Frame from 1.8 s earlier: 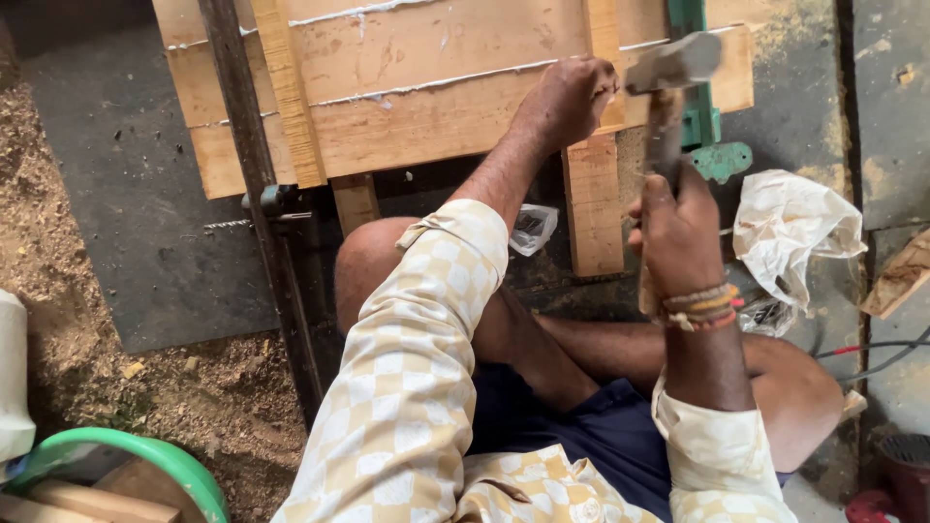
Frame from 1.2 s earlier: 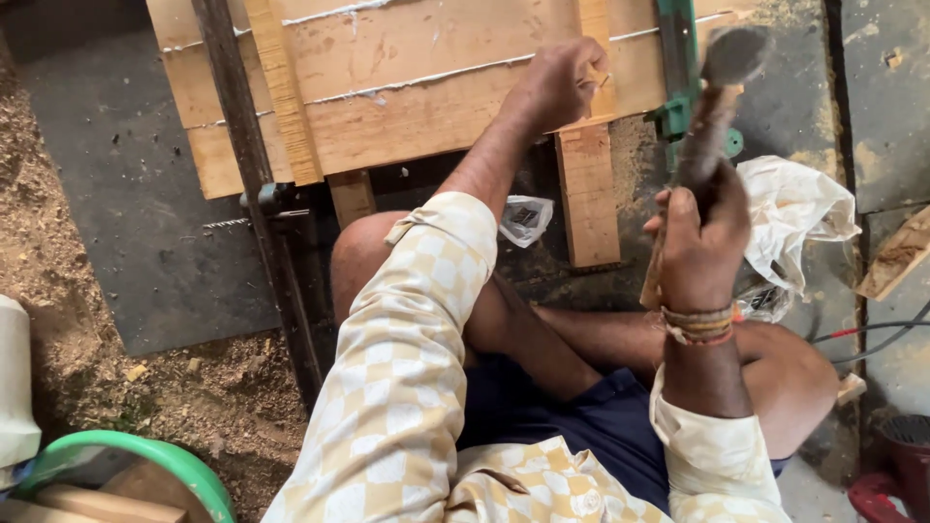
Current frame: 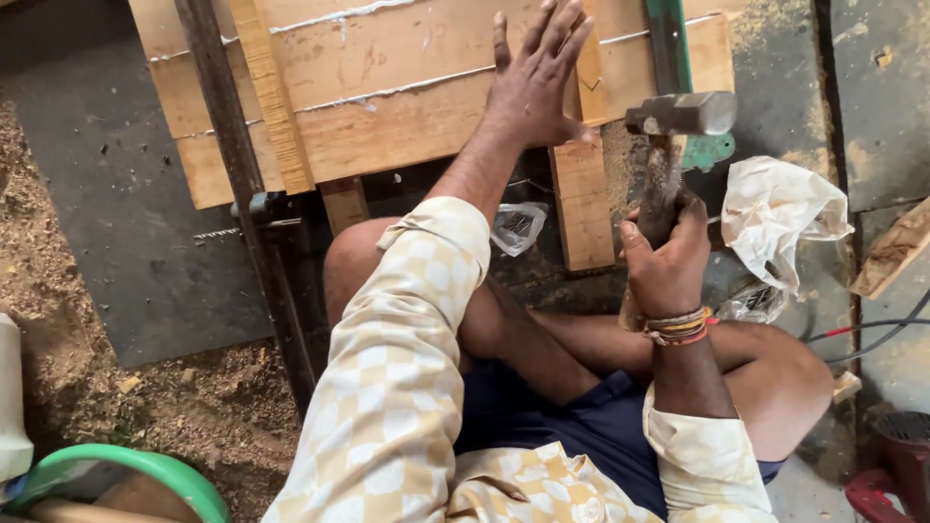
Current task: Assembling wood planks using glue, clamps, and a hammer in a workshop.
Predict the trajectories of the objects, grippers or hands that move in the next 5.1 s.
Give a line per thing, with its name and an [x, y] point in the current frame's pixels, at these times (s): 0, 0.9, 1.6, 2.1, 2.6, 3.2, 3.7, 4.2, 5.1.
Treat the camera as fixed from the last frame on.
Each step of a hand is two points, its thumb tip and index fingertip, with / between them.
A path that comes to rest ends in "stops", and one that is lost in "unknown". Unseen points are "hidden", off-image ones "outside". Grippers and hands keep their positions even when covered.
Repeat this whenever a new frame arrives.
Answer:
wooden-handled hammer: [661, 182] [830, 91] [882, 169] [765, 70] [657, 109] [644, 124] [907, 95] [834, 97] [639, 236]
small clear plastic bag of nails: [517, 227] [517, 227] [517, 227] [517, 227] [517, 227] [517, 227] [517, 227] [517, 227] [543, 207]
left hand: [586, 148]/[587, 13] [588, 144]/[590, 24] [586, 136]/[593, 14] [587, 139]/[590, 13] [591, 132]/outside [593, 135]/outside [593, 135]/outside [591, 131]/outside [524, 191]/[528, 189]
right hand: [630, 221]/[657, 197] [767, 133]/[751, 118] [798, 111]/[778, 109] [729, 108]/[722, 117] [648, 124]/[660, 123] [638, 136]/[647, 152] [836, 127]/[775, 145] [756, 127]/[764, 100] [619, 253]/[621, 261]

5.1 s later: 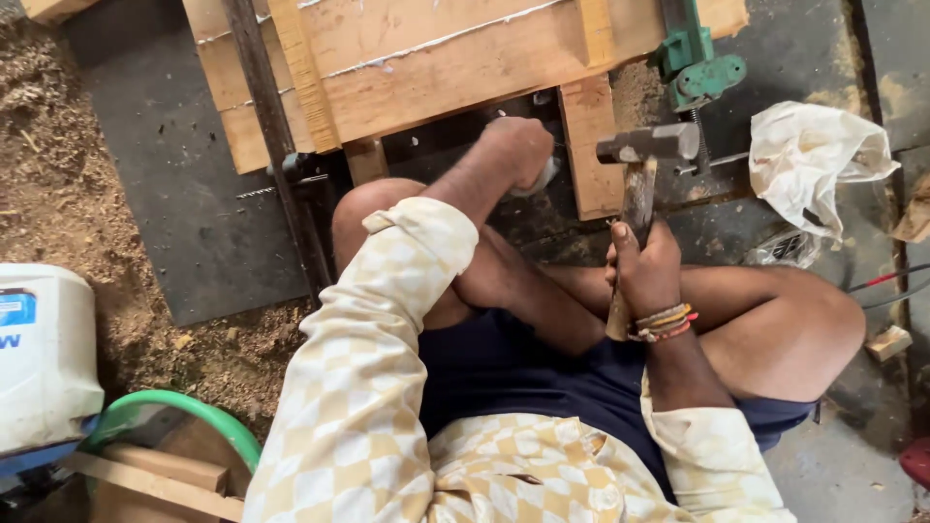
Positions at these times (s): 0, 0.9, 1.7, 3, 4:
wooden-handled hammer: [638, 203] [649, 211] [656, 146] outside outside
small clear plastic bag of nails: [538, 177] [539, 159] [523, 168] stops
left hand: [524, 166]/[528, 165] [514, 138]/[523, 132] outside outside outside
right hand: [618, 222]/[621, 230] [621, 224]/[628, 232] [620, 174]/[636, 174] outside outside

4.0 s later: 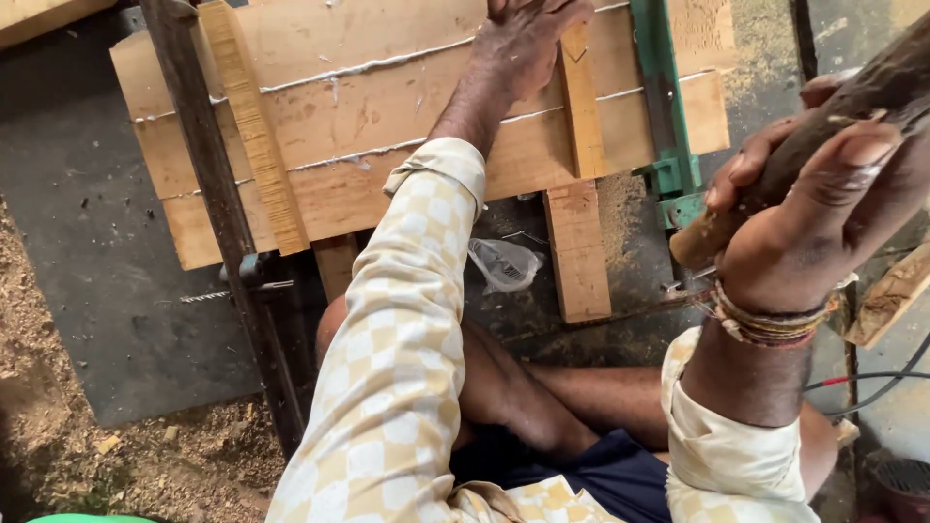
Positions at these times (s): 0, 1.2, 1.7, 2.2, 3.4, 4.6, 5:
wooden-handled hammer: [857, 109] [811, 95] [780, 88] [713, 118] [681, 65] [665, 64] [649, 73]
left hand: [541, 46]/[585, 16] [547, 13]/[545, 2] unknown
right hand: [849, 174]/[808, 119] [776, 165]/[737, 146] [760, 150]/[722, 142] [708, 146]/[675, 159] [699, 84]/[659, 121] [676, 107]/[647, 126] [640, 91]/[632, 129]

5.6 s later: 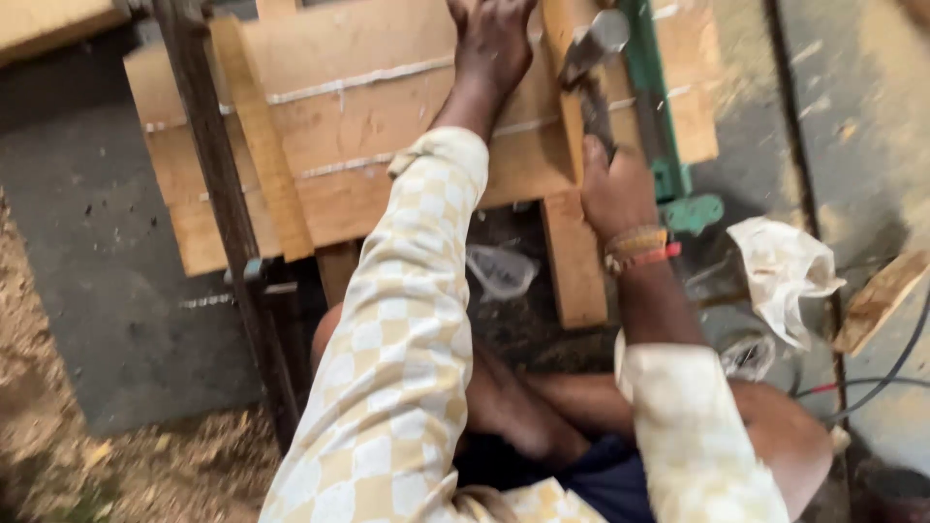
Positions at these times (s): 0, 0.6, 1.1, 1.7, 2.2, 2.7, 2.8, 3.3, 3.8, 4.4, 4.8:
wooden-handled hammer: [596, 113] [615, 323] [618, 330] [619, 332] [623, 339] [634, 326] [635, 320] [707, 178] [703, 33] outside outside
small clear plastic bag of nails: [500, 270] [500, 270] [537, 290] [532, 293] [524, 286] stops
right hand: [594, 145]/[604, 166] [616, 342]/[595, 354] [616, 339]/[597, 355] [616, 341]/[596, 357] [625, 341]/[601, 358] [630, 338]/[609, 351] [621, 341]/[615, 357] [671, 221]/[669, 234] [670, 34]/[677, 46] [705, 35]/[725, 3] [821, 13]/outside

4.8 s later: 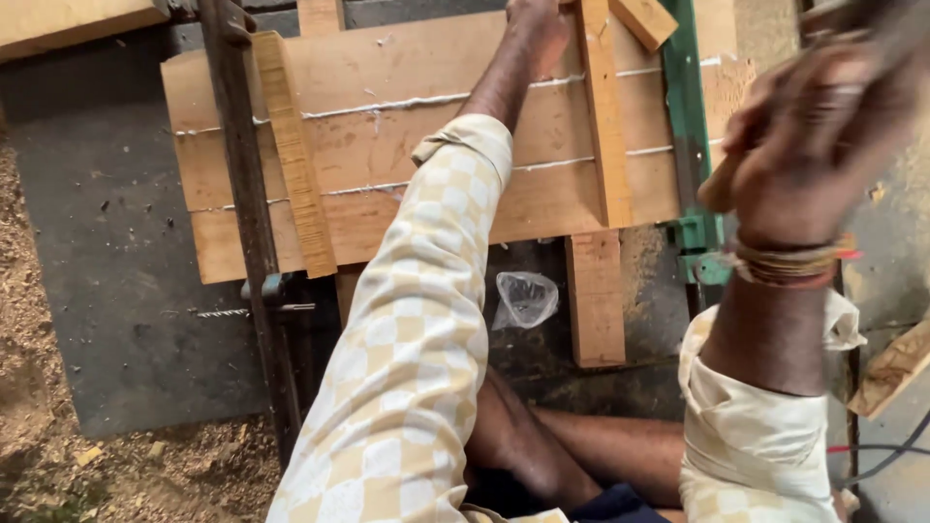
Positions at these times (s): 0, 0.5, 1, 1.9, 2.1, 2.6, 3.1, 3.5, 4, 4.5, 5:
wooden-handled hammer: [872, 36] [854, 25] [757, 32] [645, 67] [752, 41] [656, 146] [635, 364] stops
small clear plastic bag of nails: [525, 299] [525, 299] [525, 299] [525, 299] [525, 299] [525, 299] [525, 299] [553, 298] stops
left hand: [554, 28]/[563, 20] [559, 12]/outside [556, 8]/outside [551, 9]/outside [553, 11]/outside [550, 20]/outside [523, 266]/[521, 264] [534, 293]/[537, 289] [526, 294]/[531, 286] [535, 288]/[534, 282] [531, 294]/[554, 290]
right hand: [821, 57]/[803, 38] [823, 65]/[808, 55] [749, 64]/[734, 69] [659, 93]/[662, 100] [740, 67]/[710, 95] [660, 181]/[648, 215] [636, 374]/[616, 389] [632, 361]/[615, 379] stops

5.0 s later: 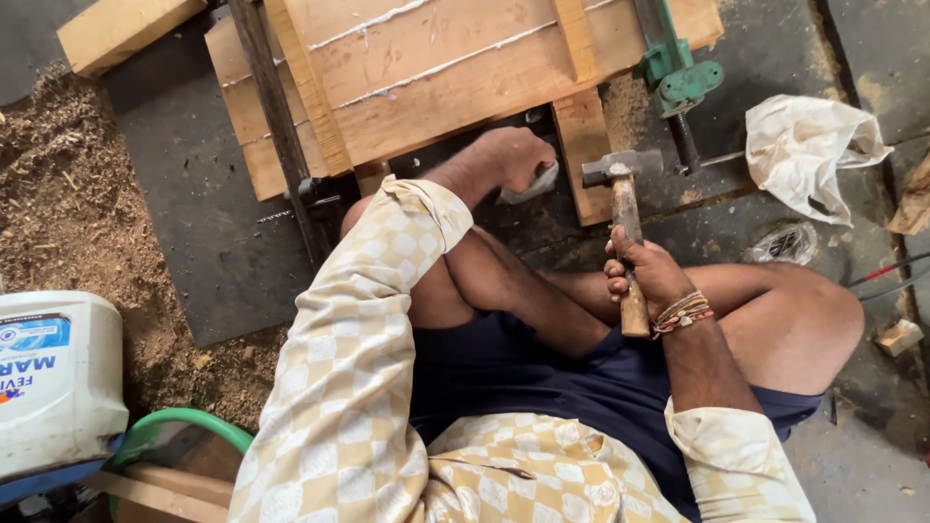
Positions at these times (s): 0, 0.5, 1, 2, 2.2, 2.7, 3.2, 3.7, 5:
wooden-handled hammer: [626, 221] [627, 218] [627, 219] [627, 223] [632, 225] [635, 223] [624, 229] [631, 229] outside
small clear plastic bag of nails: [532, 180] [554, 168] [544, 186] [546, 182] [519, 196] stops
left hand: [518, 179]/[544, 171] [528, 174]/[523, 175] [534, 179]/[531, 178] [558, 162]/[546, 162] [511, 180]/[512, 175] [541, 151]/[553, 139] [543, 155]/[542, 153] [563, 75]/[571, 85] [562, 7]/[565, 2]
right hand: [619, 225]/[613, 249] [621, 224]/[614, 246] [619, 224]/[613, 248] [619, 230]/[613, 252] [625, 230]/[617, 252] [626, 228]/[619, 251] [615, 237]/[610, 259] [619, 241]/[617, 261] [637, 43]/[640, 55]

